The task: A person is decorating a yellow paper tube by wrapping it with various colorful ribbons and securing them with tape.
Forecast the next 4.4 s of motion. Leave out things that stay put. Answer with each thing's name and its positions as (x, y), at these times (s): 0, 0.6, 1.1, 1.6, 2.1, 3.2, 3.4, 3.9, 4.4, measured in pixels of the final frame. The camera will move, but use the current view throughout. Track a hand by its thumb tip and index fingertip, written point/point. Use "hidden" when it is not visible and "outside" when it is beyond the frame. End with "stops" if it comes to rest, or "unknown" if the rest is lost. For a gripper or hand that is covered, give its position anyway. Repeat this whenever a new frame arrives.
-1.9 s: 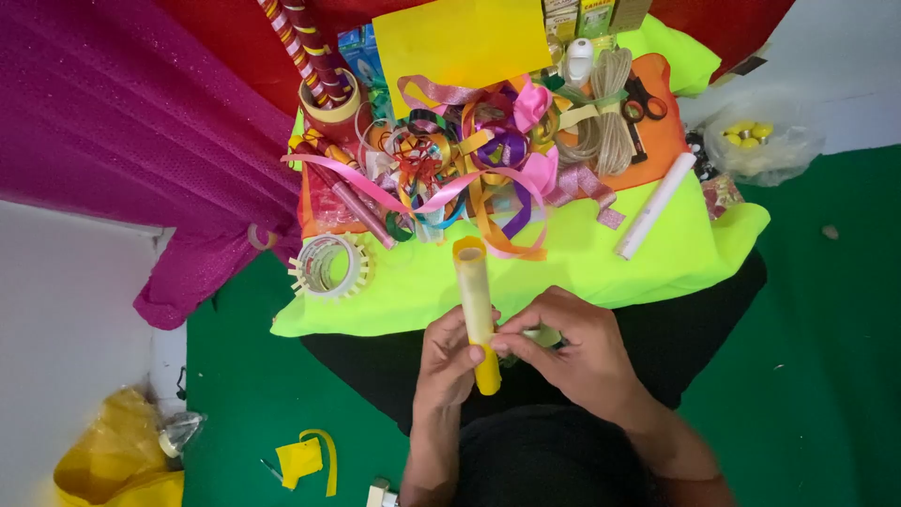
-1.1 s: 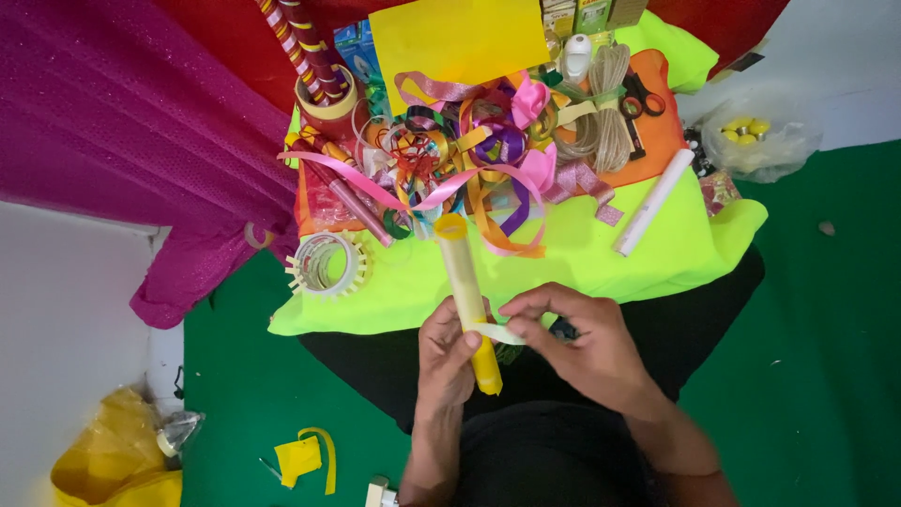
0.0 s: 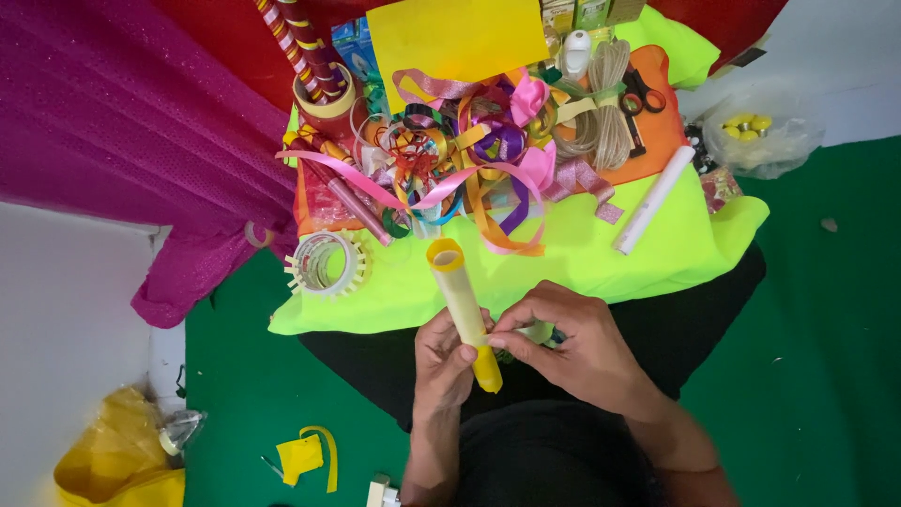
yellow paper tube: (466, 314) (467, 308) (469, 305) (472, 315) (470, 311) (451, 337) (444, 338) (455, 346) (458, 348)
cream satin ribbon: (529, 332) (493, 340) (492, 337) (525, 330) (523, 332) (509, 349) (508, 352) (517, 349) (516, 338)
left hand: (474, 351)/(484, 316) (481, 346)/(475, 311) (485, 342)/(475, 310) (474, 348)/(478, 315) (484, 344)/(483, 310) (481, 349)/(471, 321) (475, 348)/(470, 323) (476, 361)/(473, 343) (475, 365)/(469, 323)
right hand: (500, 339)/(500, 335) (504, 340)/(506, 341) (506, 342)/(506, 342) (502, 331)/(502, 338) (492, 331)/(494, 329) (482, 350)/(494, 339) (487, 359)/(492, 340) (499, 365)/(506, 355) (495, 365)/(505, 350)

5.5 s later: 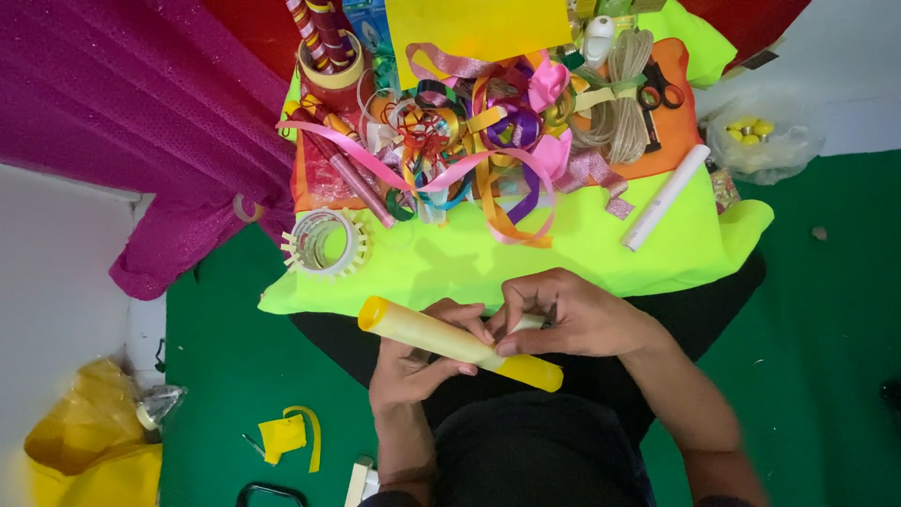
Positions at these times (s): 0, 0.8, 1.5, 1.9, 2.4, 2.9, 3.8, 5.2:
yellow paper tube: (460, 345) (451, 326) (456, 334) (450, 318) (446, 330) (449, 337) (446, 319) (434, 304)
cream satin ribbon: (524, 325) (521, 334) (515, 320) (518, 321) (526, 320) (509, 319) (521, 314) (486, 313)
left hand: (479, 367)/(482, 309) (475, 343)/(471, 314) (472, 357)/(476, 308) (484, 339)/(473, 304) (473, 350)/(472, 331) (470, 360)/(477, 323) (472, 339)/(471, 320) (472, 316)/(464, 289)
right hand: (502, 355)/(513, 340) (499, 354)/(506, 341) (496, 346)/(506, 333) (490, 340)/(500, 333) (505, 339)/(521, 329) (488, 343)/(503, 333) (502, 335)/(515, 323) (484, 322)/(499, 325)

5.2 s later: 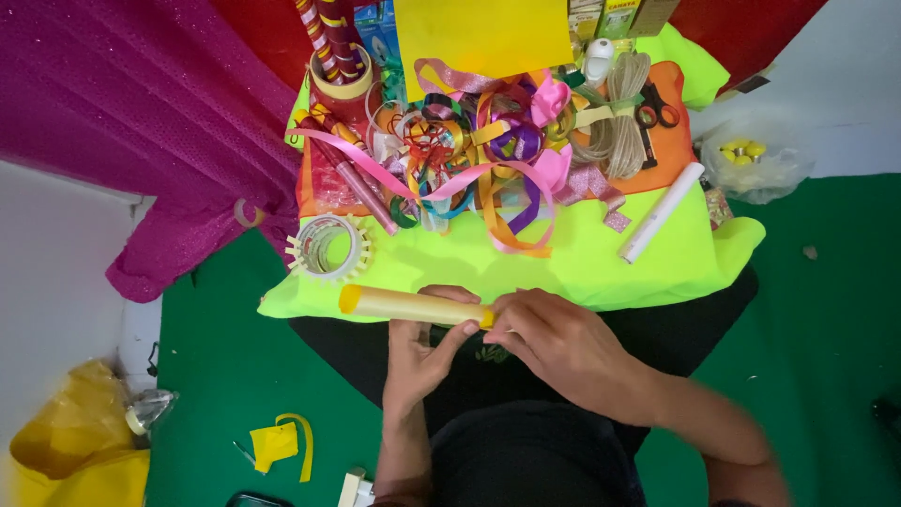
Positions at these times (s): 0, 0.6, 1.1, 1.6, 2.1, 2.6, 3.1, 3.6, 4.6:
cream satin ribbon: (493, 321) (527, 319) (519, 309) (499, 322) (531, 309) (514, 307) (512, 320) (529, 314) (522, 314)
left hand: (476, 324)/(470, 298) (476, 344)/(473, 320) (475, 333)/(465, 288) (476, 316)/(469, 295) (480, 334)/(474, 316) (474, 339)/(469, 303) (479, 328)/(468, 305) (481, 344)/(473, 321) (481, 334)/(476, 311)
right hand: (490, 330)/(506, 333) (512, 336)/(522, 326) (494, 329)/(502, 320) (489, 326)/(505, 324) (509, 325)/(524, 316) (497, 320)/(502, 315) (491, 332)/(502, 323) (508, 335)/(516, 325) (498, 332)/(517, 324)

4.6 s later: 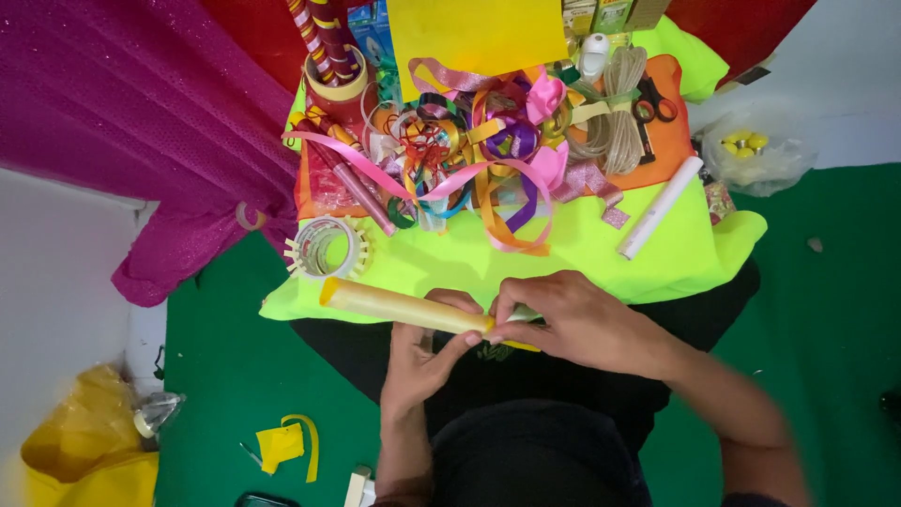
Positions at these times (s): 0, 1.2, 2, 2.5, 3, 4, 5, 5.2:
yellow paper tube: (431, 317) (428, 294) (439, 323) (441, 330) (444, 328) (431, 297) (428, 283) (429, 283)
cream satin ribbon: (520, 314) (521, 310) (528, 307) (548, 340) (582, 380) (511, 356) (502, 345) (513, 352)
left hand: (480, 334)/(474, 311) (476, 322)/(469, 292) (482, 343)/(476, 323) (477, 352)/(471, 329) (481, 349)/(466, 326) (467, 295)/(452, 279) (451, 275)/(441, 269) (453, 277)/(442, 269)
right hand: (495, 332)/(514, 324) (496, 326)/(510, 320) (509, 329)/(521, 322) (496, 337)/(501, 330) (494, 330)/(495, 319) (500, 312)/(497, 295) (506, 317)/(488, 302) (502, 319)/(493, 303)

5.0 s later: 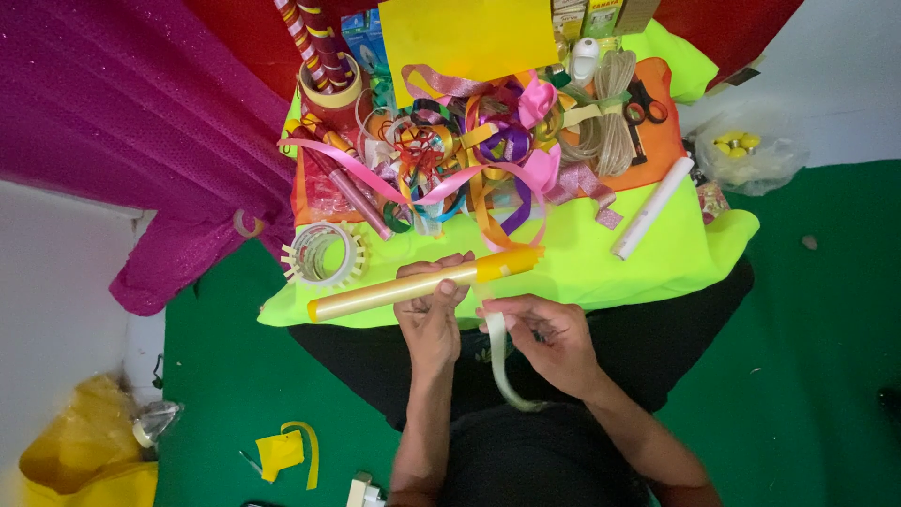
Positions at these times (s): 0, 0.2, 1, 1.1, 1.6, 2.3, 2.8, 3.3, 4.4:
yellow paper tube: (425, 284) (426, 284) (430, 294) (429, 298) (425, 304) (420, 306) (424, 313) (430, 320) (424, 321)
cream satin ribbon: (498, 345) (509, 352) (533, 240) (525, 236) (514, 250) (514, 261) (500, 262) (497, 275) (492, 285)
left hand: (448, 276)/(438, 271) (449, 278)/(439, 271) (465, 290)/(453, 283) (468, 295)/(454, 286) (461, 304)/(442, 287) (488, 312)/(473, 299) (487, 316)/(473, 301) (494, 332)/(483, 313) (493, 333)/(470, 309)
right hand: (503, 317)/(485, 302) (498, 319)/(489, 303) (509, 271)/(503, 263) (509, 268)/(503, 265) (500, 286)/(491, 273) (501, 293)/(494, 278) (493, 290)/(485, 286) (498, 297)/(494, 300) (495, 289)/(472, 273)

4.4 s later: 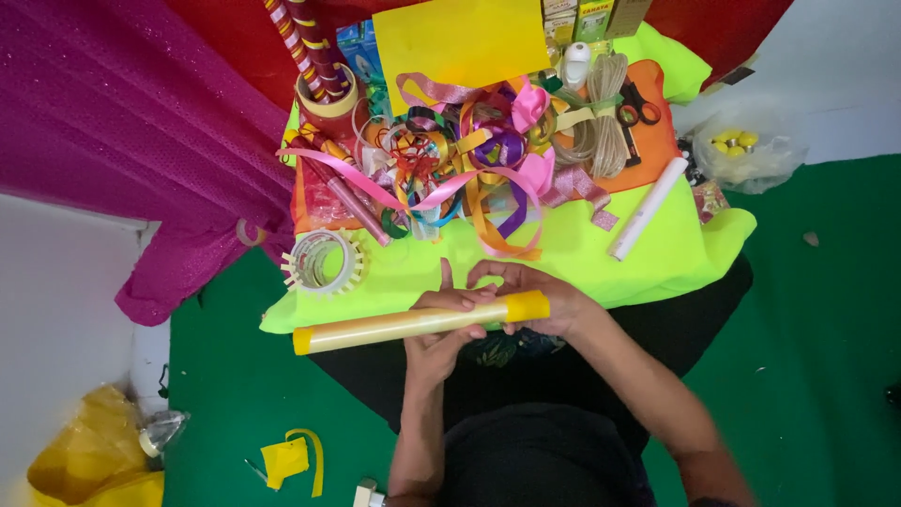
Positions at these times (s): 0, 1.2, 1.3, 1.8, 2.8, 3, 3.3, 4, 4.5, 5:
yellow paper tube: (422, 323) (417, 294) (416, 293) (415, 292) (422, 279) (425, 285) (424, 290) (430, 287) (420, 297) (418, 335)
cream satin ribbon: (490, 286) (490, 306) (490, 306) (487, 302) (486, 301) (487, 268) (496, 262) (501, 269) (497, 288) (489, 320)
left hand: (491, 333)/(468, 310) (465, 283)/(447, 273) (463, 283)/(445, 273) (464, 282)/(447, 270) (454, 269)/(452, 258) (463, 275)/(462, 266) (468, 284)/(465, 273) (479, 292)/(476, 282) (469, 303)/(450, 272) (488, 330)/(477, 312)
right hand: (493, 290)/(470, 275) (485, 300)/(483, 314) (485, 301)/(481, 316) (484, 313)/(479, 314) (491, 293)/(488, 299) (497, 270)/(490, 275) (499, 267)/(493, 267) (505, 276)/(500, 274) (493, 293)/(491, 283) (497, 324)/(492, 320)

